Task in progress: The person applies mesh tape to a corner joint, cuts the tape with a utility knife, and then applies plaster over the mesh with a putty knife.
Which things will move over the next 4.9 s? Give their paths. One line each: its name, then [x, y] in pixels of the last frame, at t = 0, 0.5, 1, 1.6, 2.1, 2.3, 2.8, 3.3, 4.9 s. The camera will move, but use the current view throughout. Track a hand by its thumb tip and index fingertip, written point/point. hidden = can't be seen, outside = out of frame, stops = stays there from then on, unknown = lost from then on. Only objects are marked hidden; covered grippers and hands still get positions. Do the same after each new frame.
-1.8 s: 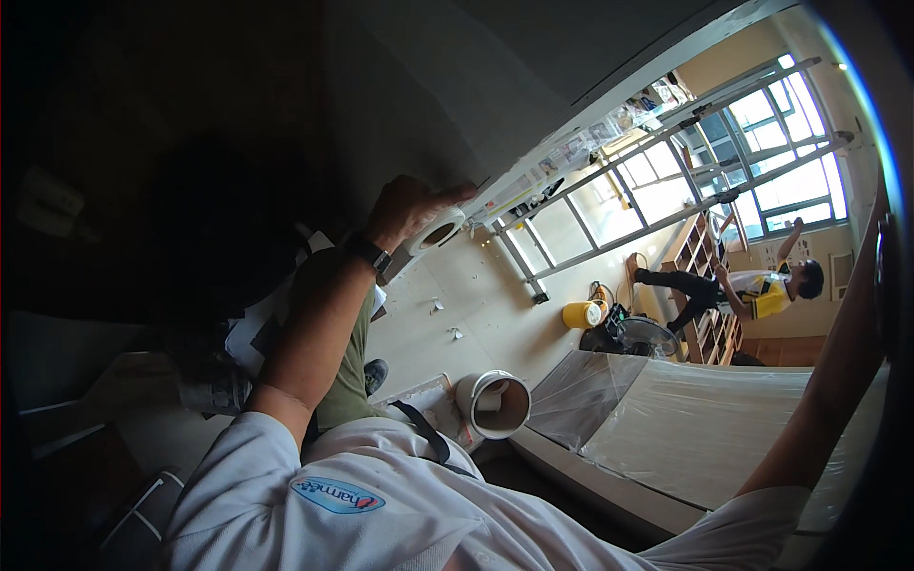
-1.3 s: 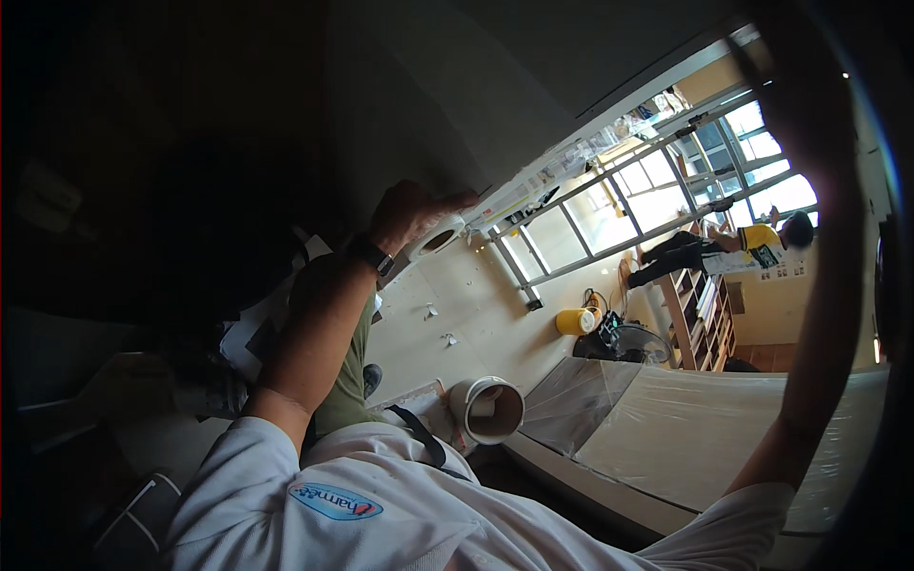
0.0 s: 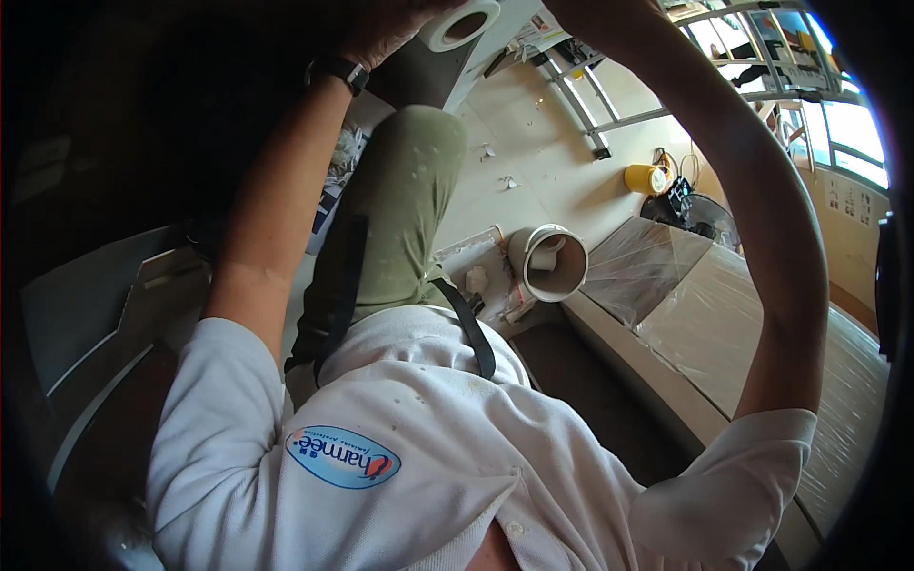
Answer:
roll of white mesh tape: [461, 24] [360, 171] [324, 244] [333, 212] [342, 193] [343, 191] [343, 189] [344, 187] [349, 177]
left hand: outside/[462, 3] [367, 177]/[355, 176] [330, 226]/[313, 244] [337, 202]/[321, 221] [345, 181]/[333, 202] [346, 180]/[334, 201] [346, 178]/[335, 198] [346, 176]/[334, 196] [351, 166]/[334, 188]
right hand: outside outside outside [451, 108]/[439, 79] [466, 91]/[454, 63] [465, 95]/[454, 68] [463, 90]/[450, 61] [462, 87]/[452, 60] [479, 92]/[463, 60]

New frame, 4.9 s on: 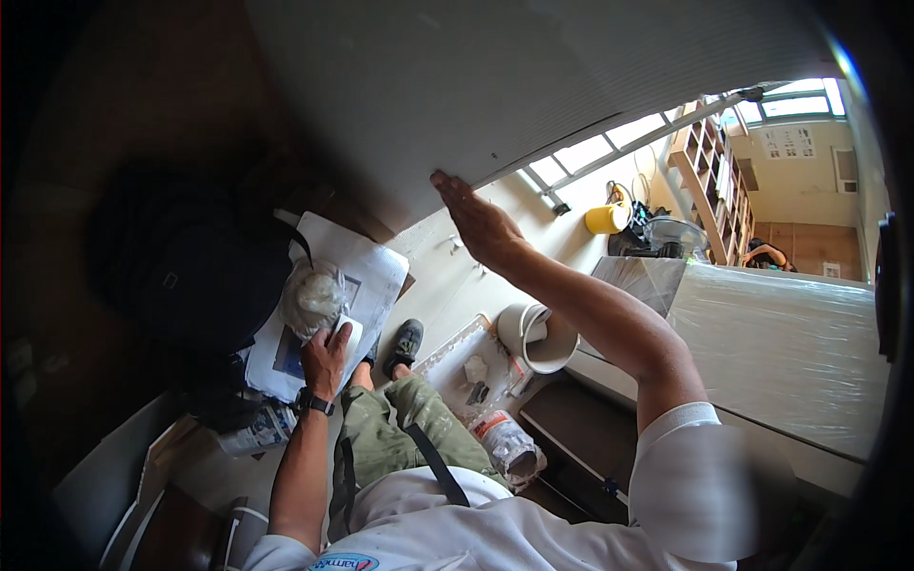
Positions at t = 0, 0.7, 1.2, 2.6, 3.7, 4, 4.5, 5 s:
roll of white mesh tape: [347, 334] [362, 335] [364, 332] [350, 331] [306, 394] [331, 357] [350, 335] [350, 333]
left hand: [348, 324]/[334, 347] [365, 325]/[348, 343] [370, 324]/[355, 341] [374, 330]/[359, 331] [313, 394]/[300, 395] [339, 356]/[323, 357] [360, 332]/[344, 333] [360, 329]/[346, 329]
right hand: [464, 218]/[442, 186] [514, 196]/[478, 159] [486, 192]/[462, 151] [459, 224]/[441, 193] [416, 263]/[400, 243] [420, 258]/[407, 238] [421, 255]/[410, 237] [419, 252]/[411, 230]

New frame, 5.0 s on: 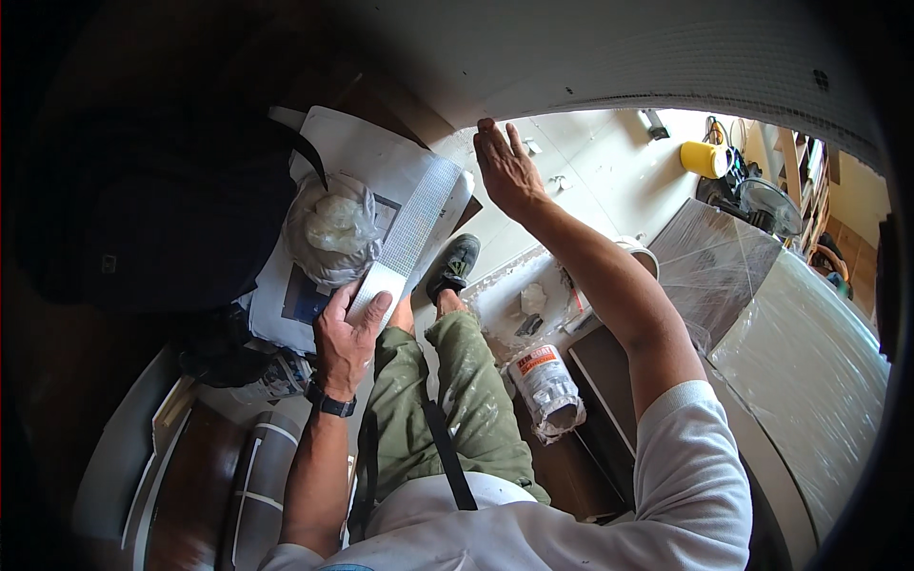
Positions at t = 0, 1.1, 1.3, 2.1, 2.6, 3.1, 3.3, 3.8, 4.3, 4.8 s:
roll of white mesh tape: [376, 294] [375, 295] [376, 294] [372, 290] [377, 276] [388, 269] [397, 267] [423, 265] [441, 262] [466, 250]
left hand: [389, 295]/[371, 283] [383, 290]/[367, 283] [383, 289]/[367, 282] [381, 285]/[365, 278] [392, 263]/[376, 255] [414, 251]/[396, 246] [422, 254]/[402, 246] [447, 260]/[430, 239] [450, 254]/[427, 224] [444, 229]/[422, 197]
right hand: [488, 164]/[479, 133] [482, 164]/[477, 132] [483, 163]/[478, 130] [483, 161]/[482, 129] [481, 157]/[483, 134] [540, 137]/[511, 99] [519, 138]/[497, 106] [495, 114]/[490, 93] [488, 143]/[477, 112] [503, 367]/[507, 363]

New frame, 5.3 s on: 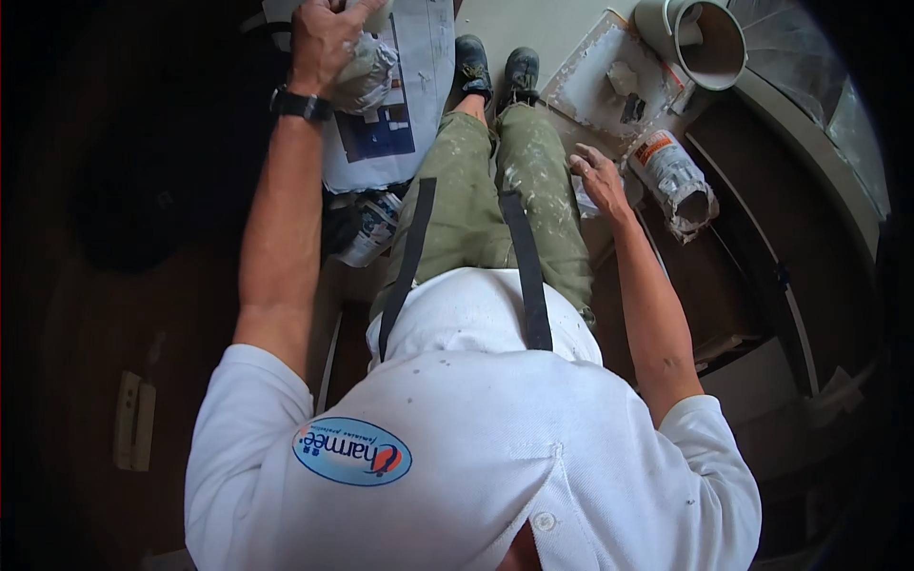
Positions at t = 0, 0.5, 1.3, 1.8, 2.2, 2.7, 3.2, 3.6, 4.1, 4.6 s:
putty knife with gray handle: hidden hidden hidden hidden hidden [592, 384] [634, 256] [710, 183] outside outside
left hand: outside [396, 27]/outside [398, 96]/[372, 77] [487, 182]/[467, 156] [418, 198]/[392, 182] [466, 205]/[442, 179] [556, 227]/[528, 218] [596, 235]/[568, 253] [459, 72]/[444, 77] [398, 32]/[371, 11]
right hand: [574, 159]/[576, 148] [578, 208]/[580, 200] [601, 306]/[602, 298] [611, 351]/[615, 350] [612, 372]/[609, 375] [588, 366]/[584, 373] [616, 264]/[621, 259] [694, 182]/[693, 182] [618, 4]/[619, 13] outside

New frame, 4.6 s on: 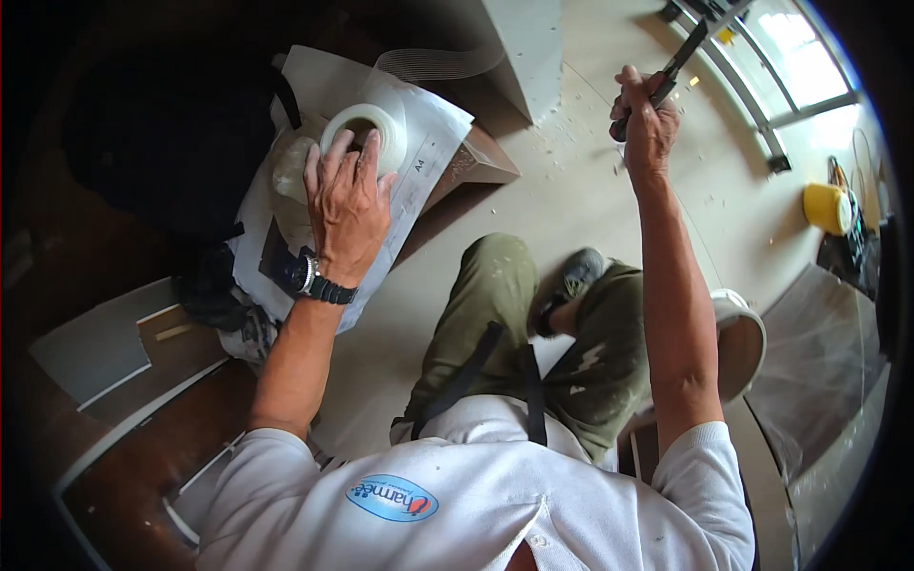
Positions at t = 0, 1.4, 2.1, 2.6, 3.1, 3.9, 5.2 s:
roll of white mesh tape: [363, 141] [472, 265] [316, 423] [339, 375] [270, 465] [361, 348] [553, 213]
putty knife with gray handle: [665, 80] [603, 129] [582, 149] hidden hidden [588, 372] hidden
left hand: [391, 180]/[379, 133] [496, 256]/[426, 138] [299, 437]/[248, 373] [275, 473]/[257, 355] [237, 566]/[241, 503] [262, 469]/[249, 313] [560, 211]/[554, 190]
right hand: [629, 75]/[617, 86] [516, 36]/[580, 18] [519, 27]/[587, 6] [611, 17]/[656, 18] [619, 232]/[629, 231] [481, 106]/[507, 132] [518, 119]/[533, 117]

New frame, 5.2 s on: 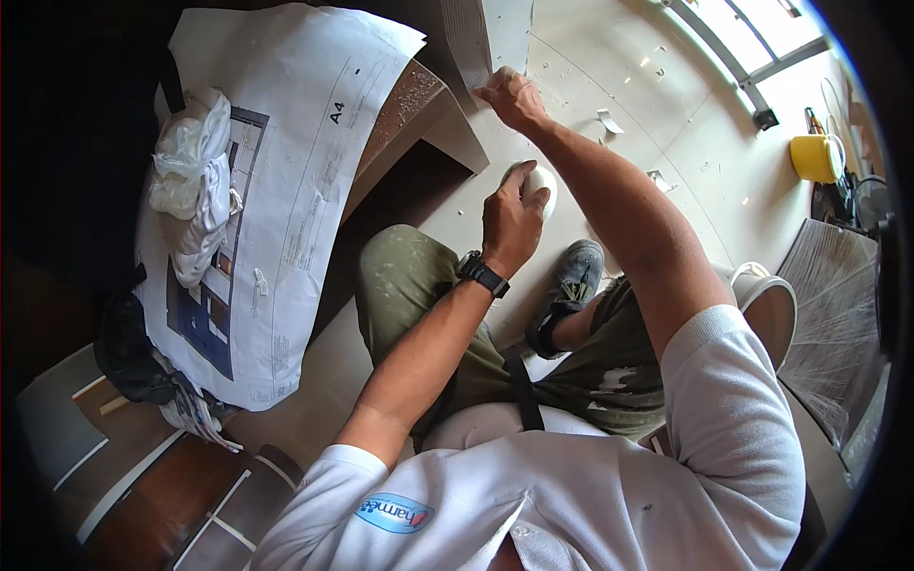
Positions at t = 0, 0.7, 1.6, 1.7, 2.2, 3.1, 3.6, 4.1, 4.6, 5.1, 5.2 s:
roll of white mesh tape: [537, 191] [524, 199] [519, 175] [522, 174] [526, 175] [526, 171] [529, 160] [533, 160] [530, 154] [524, 157] [519, 156]
left hand: [544, 192]/[531, 166] [536, 198]/[523, 176] [540, 185]/[531, 166] [541, 185]/[531, 165] [542, 186]/[532, 167] [542, 180]/[527, 161] [541, 172]/[530, 151] [548, 166]/[537, 146] [543, 162]/[532, 143] [528, 157]/[518, 138] [527, 156]/[514, 136]
right hand: [472, 91]/[491, 88] [476, 88]/[493, 90] [480, 78]/[491, 90] [482, 77]/[495, 88] [479, 75]/[505, 92] [485, 74]/[506, 89] [486, 69]/[527, 62] outside [464, 7]/outside [480, 70]/[545, 31] [482, 73]/[544, 35]

